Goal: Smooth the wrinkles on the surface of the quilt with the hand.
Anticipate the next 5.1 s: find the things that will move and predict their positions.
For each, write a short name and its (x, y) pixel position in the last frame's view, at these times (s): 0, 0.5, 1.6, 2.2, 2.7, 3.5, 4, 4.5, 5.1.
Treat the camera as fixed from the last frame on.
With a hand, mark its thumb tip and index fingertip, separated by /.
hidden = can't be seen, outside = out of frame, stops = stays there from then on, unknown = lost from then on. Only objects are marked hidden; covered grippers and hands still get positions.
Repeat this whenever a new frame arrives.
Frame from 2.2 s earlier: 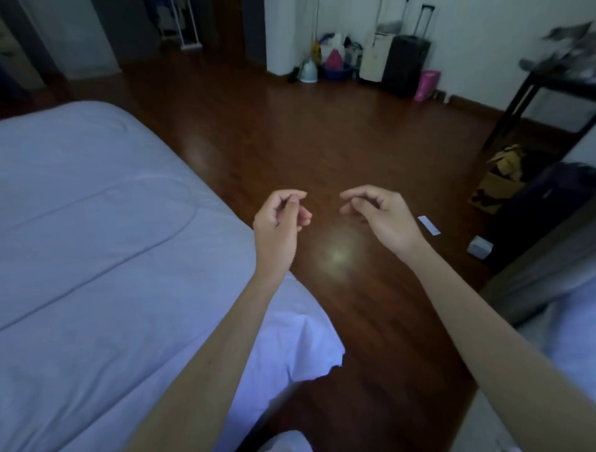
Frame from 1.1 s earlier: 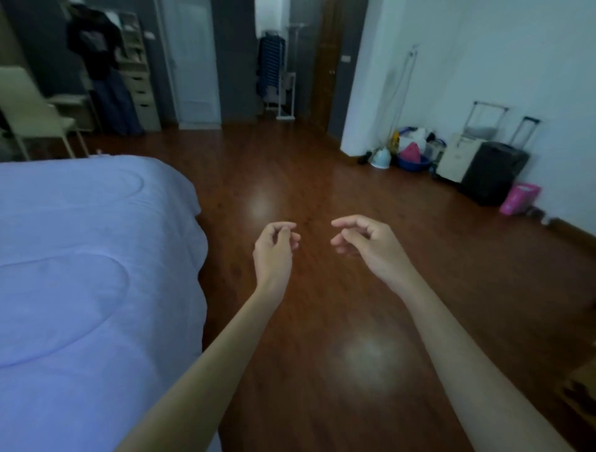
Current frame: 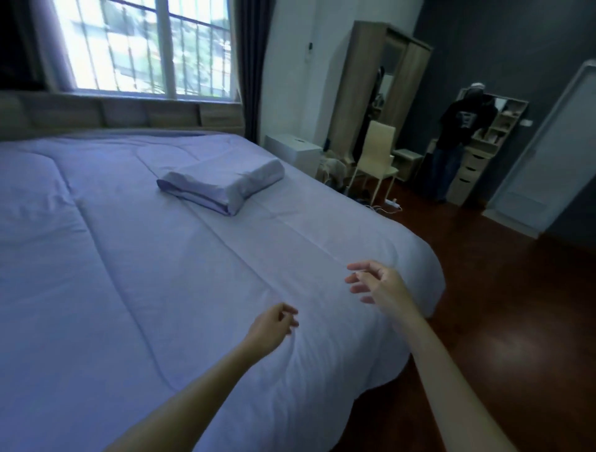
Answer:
left hand: (286, 317)/(297, 315) (247, 315)/(242, 313) (288, 333)/(277, 322) (210, 360)/(183, 373) (307, 280)/(291, 279) (308, 284)/(293, 279) (307, 285)/(294, 279) (317, 284)/(297, 282) (330, 274)/(314, 274)
right hand: (360, 271)/(348, 268) (288, 262)/(281, 262) (336, 290)/(337, 282) (284, 347)/(271, 340) (395, 254)/(392, 249) (359, 240)/(355, 234) (363, 251)/(363, 245) (393, 262)/(387, 255) (358, 266)/(350, 262)

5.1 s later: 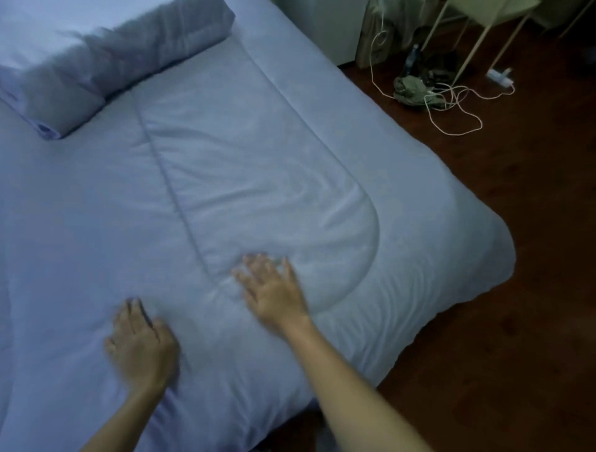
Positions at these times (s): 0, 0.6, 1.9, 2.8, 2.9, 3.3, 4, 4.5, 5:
left hand: (163, 313)/(143, 302) (349, 206)/(335, 191) (481, 178)/(476, 182) outside outside outside outside outside outside
right hand: (259, 287)/(252, 268) (461, 186)/(461, 183) (558, 144)/(536, 140) outside outside outside outside outside outside

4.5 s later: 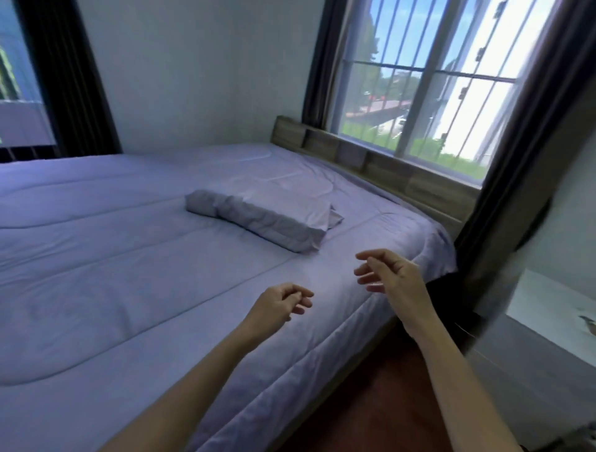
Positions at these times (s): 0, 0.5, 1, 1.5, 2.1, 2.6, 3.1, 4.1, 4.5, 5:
left hand: (299, 292)/(315, 296) (305, 274)/(310, 271) (286, 265)/(283, 260) (225, 300)/(209, 296) (45, 442)/outside (262, 309)/(256, 299) (169, 351)/(147, 359) (292, 275)/(274, 274) (350, 259)/(340, 257) (366, 226)/(351, 227)
right hand: (369, 260)/(358, 257) (348, 252)/(340, 250) (312, 248)/(306, 247) (291, 280)/(286, 278) (195, 344)/(184, 331) (331, 280)/(337, 278) (271, 303)/(261, 295) (330, 258)/(321, 255) (399, 240)/(395, 237) (370, 222)/(363, 219)

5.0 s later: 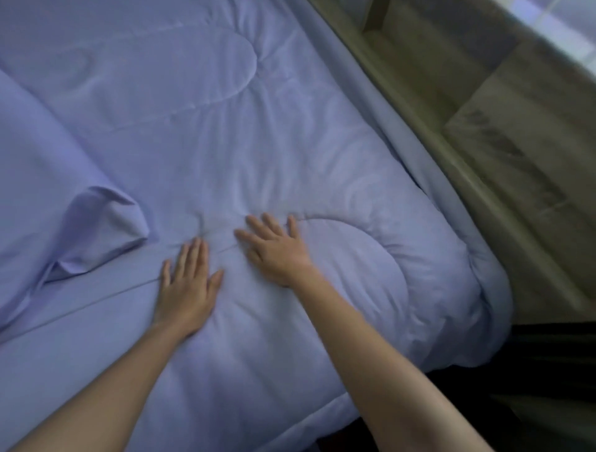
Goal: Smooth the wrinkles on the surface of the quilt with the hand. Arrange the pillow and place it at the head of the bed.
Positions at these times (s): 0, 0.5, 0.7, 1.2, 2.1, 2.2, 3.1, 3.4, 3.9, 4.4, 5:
lavender pillow: (47, 196) (47, 196) (47, 196) outside outside outside (15, 368) stops
left hand: (222, 270)/(201, 248) (212, 295)/(194, 273) (154, 323)/(159, 282) outside outside outside outside outside outside outside outside
right hand: (251, 249)/(242, 228) (438, 243)/(451, 249) (411, 239)/(428, 243) (65, 190)/(96, 176) outside/(24, 413) outside outside (8, 249)/(17, 218) outside outside (26, 323)/(78, 291)

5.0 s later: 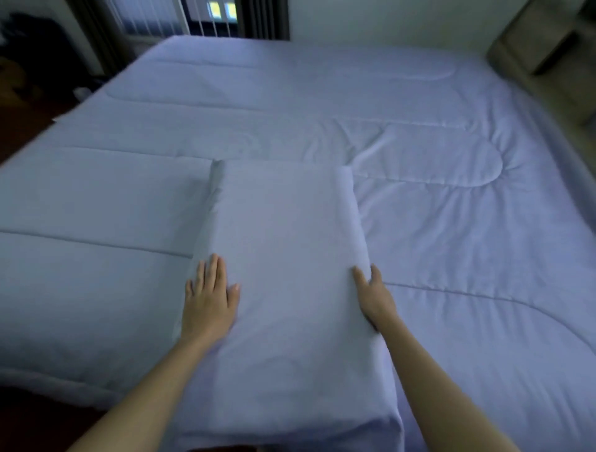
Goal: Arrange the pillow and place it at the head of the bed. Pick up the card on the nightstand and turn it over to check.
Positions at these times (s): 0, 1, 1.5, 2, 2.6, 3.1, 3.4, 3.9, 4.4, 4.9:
lavender pillow: (284, 294) (287, 293) (442, 242) outside outside outside outside outside stops
left hand: (237, 288)/(219, 271) (224, 294)/(236, 306) (378, 259)/(404, 272) outside outside outside outside outside outside unknown
right hand: (356, 270)/(366, 267) (343, 298)/(348, 280) (551, 196)/(545, 150) outside outside outside outside outside unknown

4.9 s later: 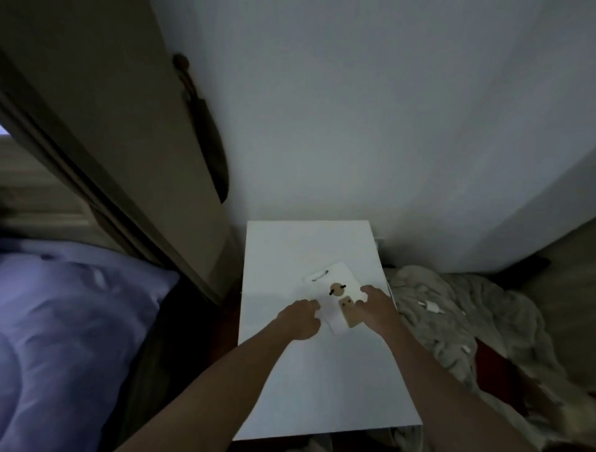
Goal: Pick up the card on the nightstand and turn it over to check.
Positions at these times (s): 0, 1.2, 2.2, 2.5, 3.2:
white cartoon picture card: (337, 296) (291, 151) (273, 48) (303, 105) (300, 207)
left hand: (320, 318)/(317, 302) (266, 163)/(256, 151) (254, 62)/(241, 37) (331, 149)/(317, 115) (269, 202)/(256, 160)
right hand: (358, 302)/(362, 288) (306, 166)/(329, 115) outside (333, 74)/(323, 33) (340, 179)/(333, 152)

